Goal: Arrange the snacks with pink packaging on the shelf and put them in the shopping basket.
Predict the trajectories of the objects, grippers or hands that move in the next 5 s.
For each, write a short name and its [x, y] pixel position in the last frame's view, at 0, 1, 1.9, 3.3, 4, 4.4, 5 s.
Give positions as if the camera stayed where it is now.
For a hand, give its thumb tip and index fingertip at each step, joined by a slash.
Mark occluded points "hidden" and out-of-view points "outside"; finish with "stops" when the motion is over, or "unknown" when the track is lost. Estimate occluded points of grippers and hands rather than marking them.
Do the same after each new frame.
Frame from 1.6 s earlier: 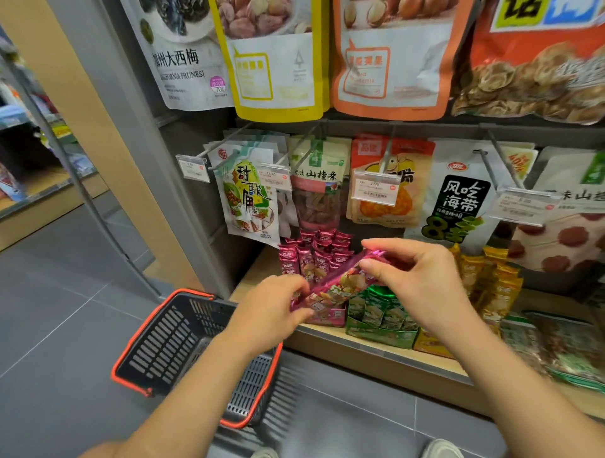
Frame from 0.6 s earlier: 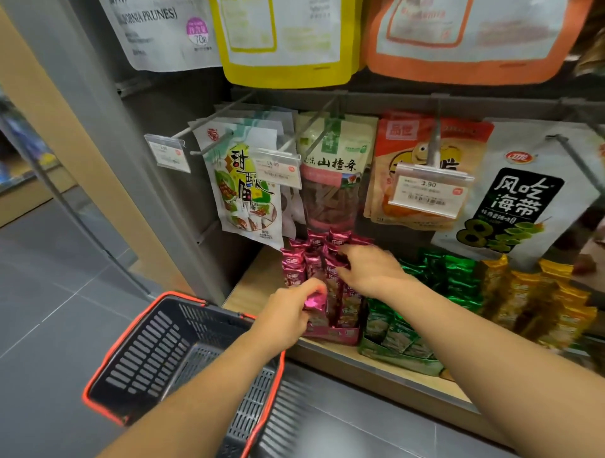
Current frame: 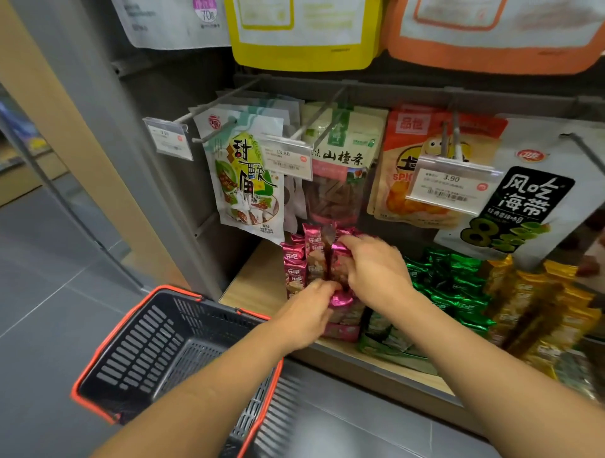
pink snack stick pack: [340, 260] [434, 308] outside [357, 353] [304, 299] [332, 312] [397, 433]
left hand: [329, 307]/[338, 281] [302, 311]/[318, 282] [345, 291]/[366, 306] [382, 312]/[353, 286] [302, 268]/[316, 270] [384, 334]/[370, 316] outside/[409, 447]
right hand: [346, 257]/[337, 235] [460, 298]/[451, 248] [375, 380]/[348, 382] [369, 377]/[354, 363] [382, 402]/[363, 376] [373, 402]/[378, 392] [451, 336]/[448, 259]

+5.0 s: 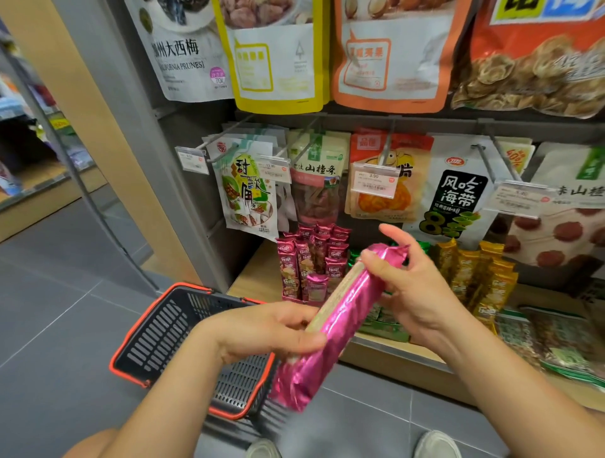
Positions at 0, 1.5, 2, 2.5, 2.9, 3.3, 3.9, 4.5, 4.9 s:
pink snack stick pack: [338, 321] [337, 287] [351, 285] [344, 265] [341, 219] [334, 225] [319, 245] hidden hidden
torn pink snack pack showing chips: hidden hidden hidden hidden hidden hidden hidden [298, 238] [229, 240]
left hand: [332, 345]/[348, 333] [298, 318]/[305, 296] [310, 321]/[308, 313] [295, 293]/[301, 267] [307, 248]/[317, 225] [301, 249]/[309, 240] [304, 249]/[310, 243] [292, 227]/[307, 214] [192, 230]/[194, 209]
right hand: [362, 258]/[374, 226] [371, 261]/[359, 253] [400, 222]/[396, 241] [354, 255]/[351, 230] [344, 218]/[347, 188] [338, 233]/[341, 205] [321, 238]/[315, 212] [318, 255]/[314, 250] [277, 260]/[282, 227]

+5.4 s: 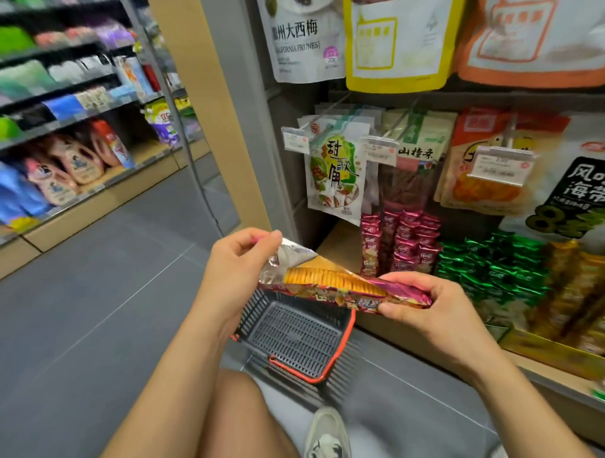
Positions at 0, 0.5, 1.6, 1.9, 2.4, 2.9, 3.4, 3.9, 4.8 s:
torn pink snack pack showing chips: [336, 283] [319, 307] [310, 329] [315, 332] [322, 326] stops
pink snack stick pack: hidden hidden hidden hidden hidden hidden [407, 216] [414, 284] [447, 311]
left hand: [281, 231]/[283, 248] [275, 331]/[275, 300] [283, 318]/[291, 312] [288, 325]/[297, 306] [337, 268]/[344, 266] [398, 226]/[412, 210] [394, 207]/[395, 201] [385, 212]/[381, 210] [398, 217]/[402, 235]
right hand: [375, 312]/[377, 281] [349, 315]/[348, 294] [341, 335]/[345, 317] [341, 333]/[349, 317] [370, 271]/[372, 269] [402, 262]/[404, 230] [406, 254]/[404, 238] [400, 208]/[371, 233] [395, 281]/[389, 274]

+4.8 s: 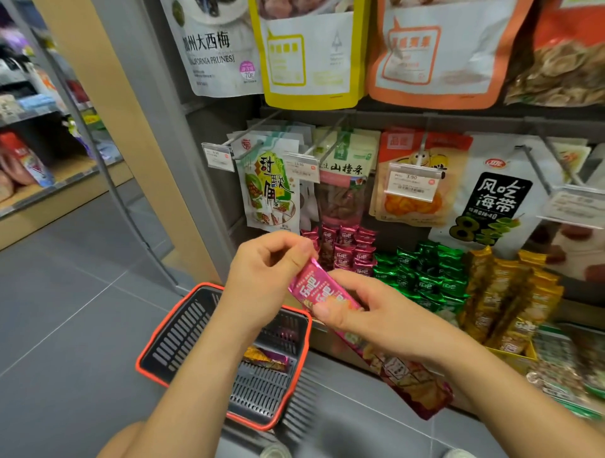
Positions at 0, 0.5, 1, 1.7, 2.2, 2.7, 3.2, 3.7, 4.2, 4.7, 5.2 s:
pink snack stick pack: [364, 338] [338, 300] [315, 270] [379, 273] [402, 269] [362, 271] [366, 265] [361, 258] [353, 225] [349, 242] hidden
left hand: [312, 239]/[317, 257] [313, 243]/[296, 249] [308, 240]/[306, 239] [367, 317]/[357, 290] [335, 310]/[337, 290] [286, 269]/[302, 284] [298, 277]/[297, 314] [310, 261]/[319, 258] [340, 270]/[347, 253] [338, 272]/[338, 230] [342, 282]/[342, 247]
right hand: [311, 309]/[309, 299] [323, 311]/[327, 311] [314, 310]/[313, 269] [386, 246]/[387, 248] [435, 230]/[438, 235] [421, 233]/[411, 245] [405, 258]/[406, 230] [396, 264]/[384, 229] [373, 232]/[364, 205] [355, 256]/[343, 249] [346, 232]/[344, 228]

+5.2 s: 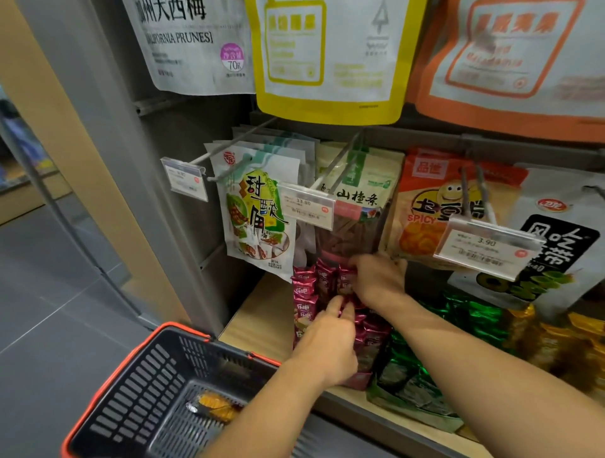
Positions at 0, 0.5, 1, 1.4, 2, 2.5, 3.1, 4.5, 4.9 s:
pink snack stick pack: [348, 280] [383, 323] outside outside [400, 418] [391, 438] [363, 385] [438, 367] [419, 376]
left hand: [347, 345]/[348, 295] [335, 324]/[349, 313] [451, 406]/[442, 386] [375, 370]/[388, 388] [367, 356]/[378, 368] [322, 310]/[329, 316] [376, 357]/[361, 332] [353, 438]/[341, 362] [304, 354]/[300, 326]
right hand: [351, 273]/[348, 268] [419, 337]/[402, 311] [422, 405]/[450, 374] [400, 415]/[362, 405] [374, 455]/[372, 397] [388, 425]/[359, 419] [396, 431]/[352, 384] [529, 322]/[508, 323] [514, 366]/[508, 355]

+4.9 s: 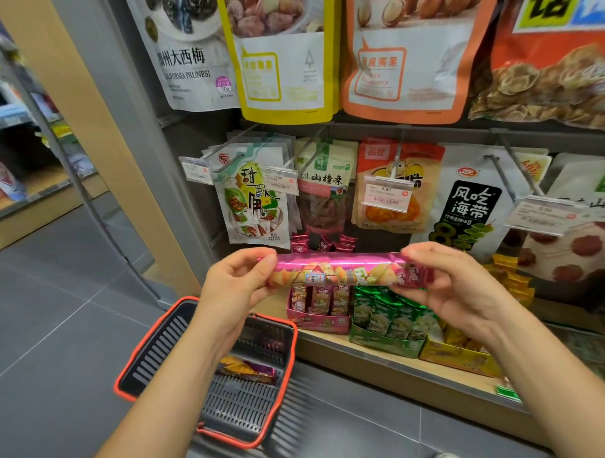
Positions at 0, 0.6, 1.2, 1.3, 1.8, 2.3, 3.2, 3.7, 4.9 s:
pink snack stick pack: [348, 270] [340, 277] [378, 277] [382, 262] [371, 235] [327, 232] hidden hidden hidden
pink snack stick pack: hidden hidden hidden hidden hidden hidden [311, 254] [291, 237] [307, 285]
left hand: [277, 260]/[277, 251] [275, 259]/[285, 256] [297, 288]/[312, 289] [297, 255]/[315, 258] [320, 241]/[325, 236] [306, 264]/[312, 252] [309, 236]/[310, 230] [289, 213]/[280, 214] [259, 229]/[275, 246]
right hand: [402, 259]/[401, 255] [385, 274]/[373, 257] [402, 250]/[403, 244] [411, 245]/[414, 235] [390, 256]/[388, 228] [333, 221]/[330, 200] [326, 251]/[323, 245] [331, 230]/[330, 219] [312, 317]/[317, 297]

